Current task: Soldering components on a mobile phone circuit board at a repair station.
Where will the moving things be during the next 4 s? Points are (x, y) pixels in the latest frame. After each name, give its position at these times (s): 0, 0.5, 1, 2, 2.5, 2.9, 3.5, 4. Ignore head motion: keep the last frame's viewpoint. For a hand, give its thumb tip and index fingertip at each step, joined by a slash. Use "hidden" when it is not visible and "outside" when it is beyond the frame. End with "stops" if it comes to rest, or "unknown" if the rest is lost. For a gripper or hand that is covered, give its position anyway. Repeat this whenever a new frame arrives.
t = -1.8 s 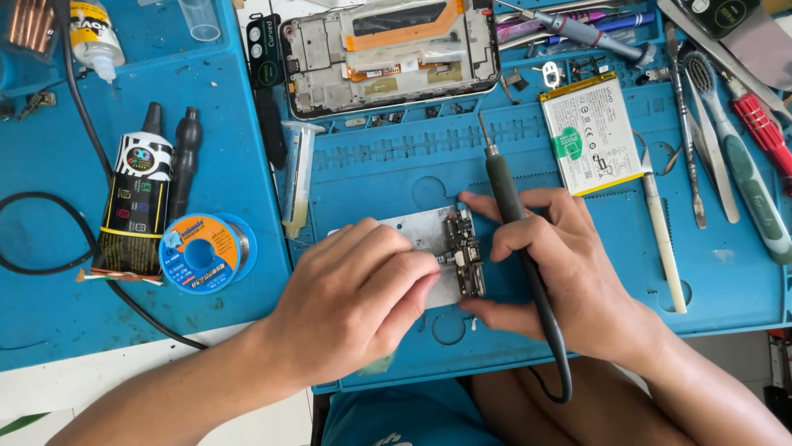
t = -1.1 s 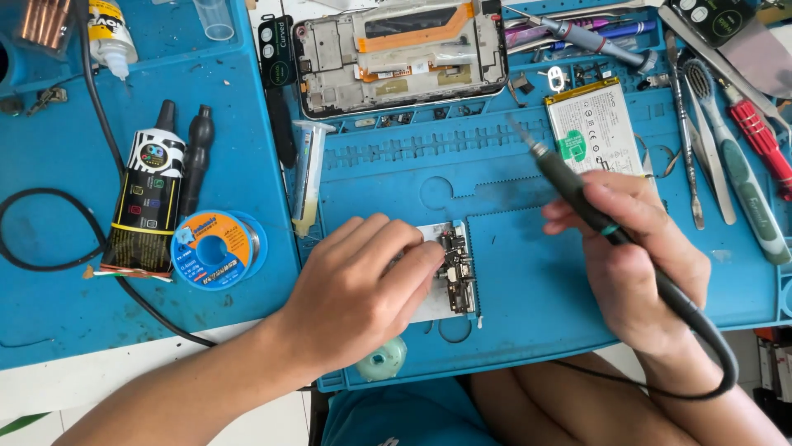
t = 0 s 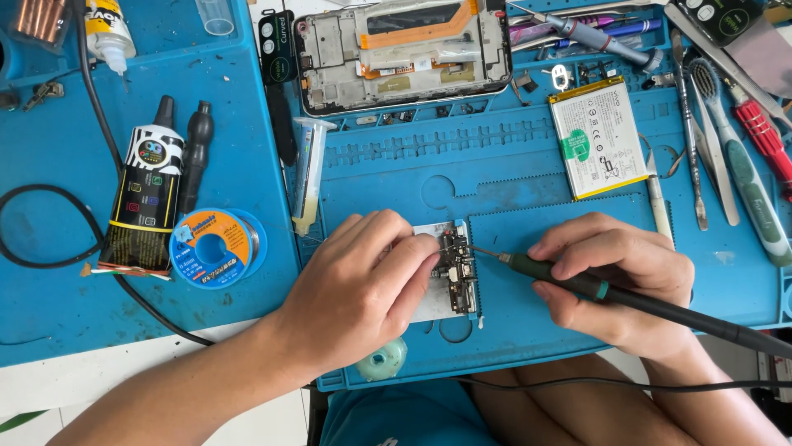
left hand: (436, 260)/(431, 251) (444, 258)/(435, 252) (448, 254)/(437, 253) (443, 246)/(427, 266) (448, 250)/(429, 268) stops

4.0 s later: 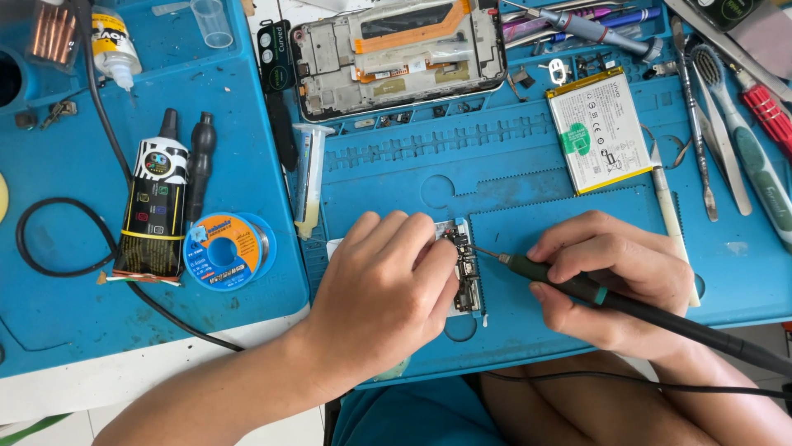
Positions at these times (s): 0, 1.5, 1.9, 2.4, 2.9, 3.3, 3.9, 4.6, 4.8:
black and green soldering iron: (611, 300) (612, 301) (610, 302) (609, 302) (609, 304) (609, 305) (613, 306) (608, 306) (596, 307)
left hand: (449, 253)/(430, 273) (445, 251)/(432, 274) (444, 251)/(432, 276) (438, 246)/(428, 283) (442, 247)/(432, 280) (447, 247)/(434, 281) (445, 251)/(428, 276) (428, 263)/(425, 257) (431, 271)/(421, 260)
right hand: (531, 288)/(556, 279) (530, 290)/(554, 280) (529, 289)/(553, 282) (528, 288)/(552, 282) (527, 289)/(551, 283) (530, 288)/(552, 283) (532, 291)/(556, 285) (525, 290)/(553, 284) (517, 290)/(541, 287)

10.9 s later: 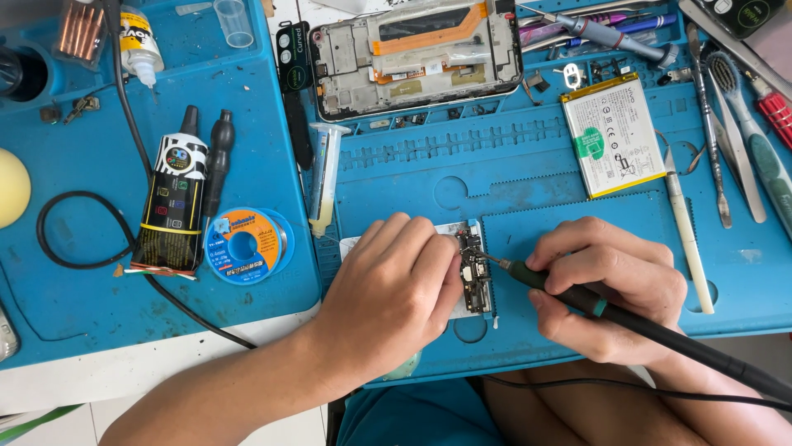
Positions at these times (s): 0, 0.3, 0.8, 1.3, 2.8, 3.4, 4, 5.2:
black and green soldering iron: (610, 312) (610, 311) (609, 309) (609, 310) (606, 315) (602, 321) (628, 310) (623, 297)
left hand: (458, 255)/(443, 266) (458, 253)/(444, 265) (458, 253)/(445, 265) (457, 254)/(444, 265) (450, 256)/(436, 265) (450, 258)/(433, 269) (456, 259)/(445, 257) (435, 252)/(461, 244)
right hand: (529, 288)/(553, 292) (528, 288)/(552, 292) (526, 289)/(551, 292) (527, 287)/(552, 293) (523, 284)/(551, 293) (520, 288)/(546, 298) (544, 286)/(571, 290) (537, 279)/(564, 281)

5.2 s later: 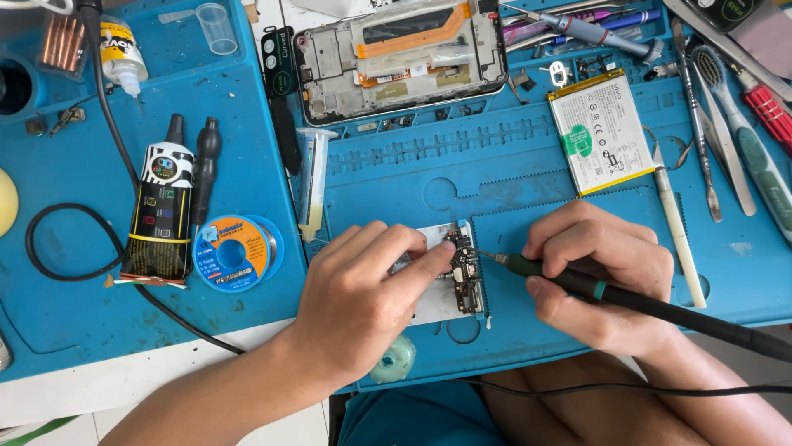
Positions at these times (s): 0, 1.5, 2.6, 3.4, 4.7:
black and green soldering iron: (610, 294) (610, 303) (612, 306) (600, 319) (616, 269)
left hand: (424, 254)/(449, 245) (442, 256)/(444, 253) (438, 255)/(443, 247) (425, 249)/(436, 257) (428, 250)/(426, 250)
right hand: (526, 278)/(552, 280) (526, 281)/(555, 289) (526, 282)/(554, 289) (518, 286)/(541, 298) (529, 264)/(550, 263)

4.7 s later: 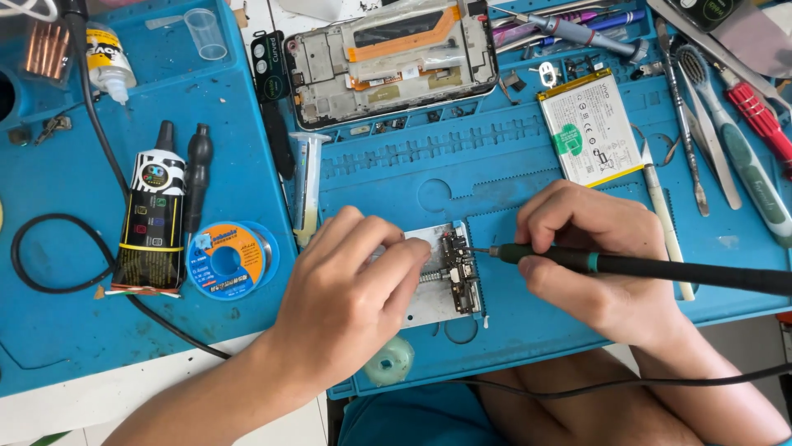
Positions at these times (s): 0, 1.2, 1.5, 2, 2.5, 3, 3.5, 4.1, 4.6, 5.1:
black and green soldering iron: (609, 264) (614, 271) (584, 278) (638, 312) (348, 264) (349, 318) (357, 381) (306, 408) outside outside
blue solder wire spool with orange label: (231, 260) (231, 260) (231, 260) (231, 260) (232, 265) (194, 297) (173, 428) (232, 388) (171, 394) (183, 302)
left hand: (423, 251)/(422, 251) (382, 221)/(363, 233) (373, 242)/(377, 245) (283, 297)/(212, 243) (254, 297)/(235, 219) (249, 334)/(175, 257) outside/(141, 326) (309, 425)/(211, 354) (252, 415)/(131, 395) (267, 327)/(185, 277)
right hand: (523, 262)/(544, 260) (560, 265)/(559, 230) (543, 273)/(532, 239) (584, 317)/(567, 232) (330, 262)/(326, 241) (323, 293)/(312, 300) (249, 360)/(285, 356) (291, 385)/(284, 427) outside outside/(265, 346)

